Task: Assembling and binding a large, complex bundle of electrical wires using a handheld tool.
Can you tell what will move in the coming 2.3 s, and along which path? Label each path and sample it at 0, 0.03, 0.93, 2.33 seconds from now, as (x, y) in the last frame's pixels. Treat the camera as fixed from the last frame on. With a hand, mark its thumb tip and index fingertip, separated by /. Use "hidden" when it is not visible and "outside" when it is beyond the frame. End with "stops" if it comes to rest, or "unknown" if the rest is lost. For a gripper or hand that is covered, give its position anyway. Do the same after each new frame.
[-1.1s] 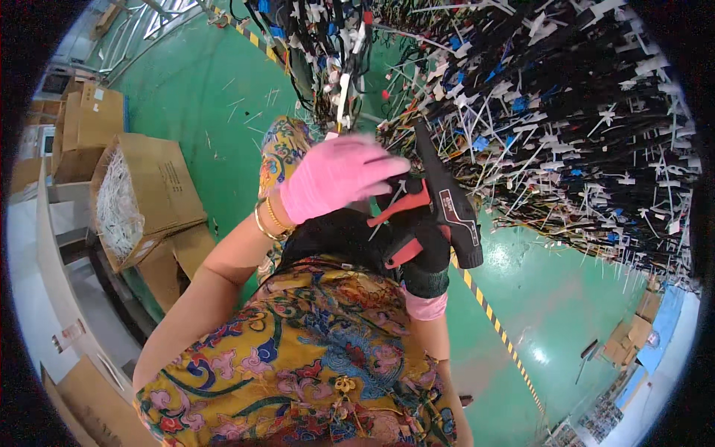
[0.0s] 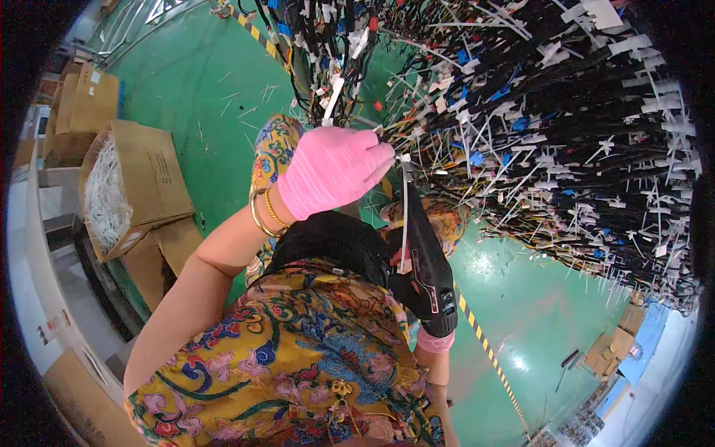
black and red cable tie gun: (427, 257) (425, 255) (378, 239) (405, 242)
black wire harness with white ties and connectors: (334, 98) (334, 99) (340, 105) (373, 77)
left hand: (383, 163)/(371, 162) (383, 164)/(369, 163) (383, 179)/(378, 160) unknown
right hand: (397, 261)/(399, 234) (398, 261)/(399, 235) (368, 254)/(388, 221) (421, 193)/(429, 177)

